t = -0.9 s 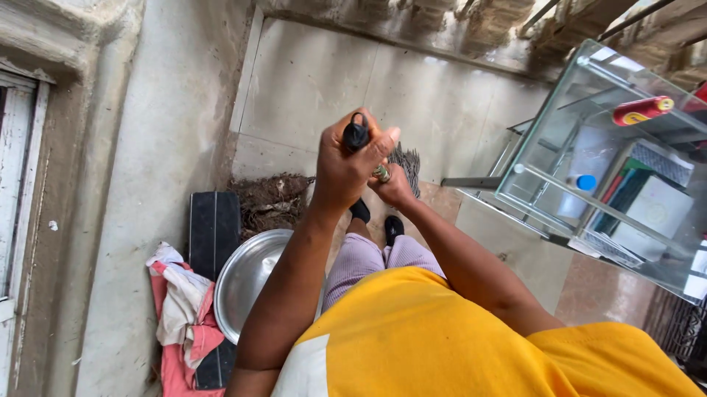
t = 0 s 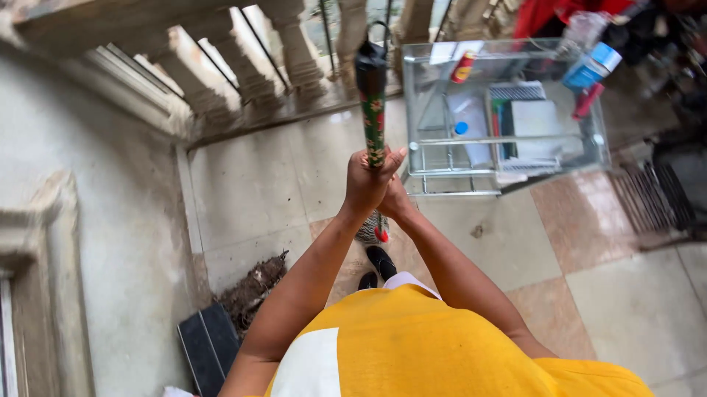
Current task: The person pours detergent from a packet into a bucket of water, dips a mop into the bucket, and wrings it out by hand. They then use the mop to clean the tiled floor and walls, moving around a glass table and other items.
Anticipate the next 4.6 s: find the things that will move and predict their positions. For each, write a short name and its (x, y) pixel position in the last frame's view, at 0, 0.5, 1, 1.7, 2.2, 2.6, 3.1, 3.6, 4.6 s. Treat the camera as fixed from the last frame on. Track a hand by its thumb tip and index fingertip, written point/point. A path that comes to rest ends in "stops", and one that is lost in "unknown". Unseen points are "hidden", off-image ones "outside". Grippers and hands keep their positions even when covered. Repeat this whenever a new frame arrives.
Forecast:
mop with green floral handle: (377, 171) (461, 233) (624, 308) outside outside outside outside outside outside
left hand: (403, 151)/(384, 172) (487, 201)/(464, 215) outside/(683, 239) outside outside outside outside outside outside
right hand: (358, 180)/(360, 163) (439, 235)/(449, 221) (582, 319)/(586, 315) outside outside outside outside outside outside

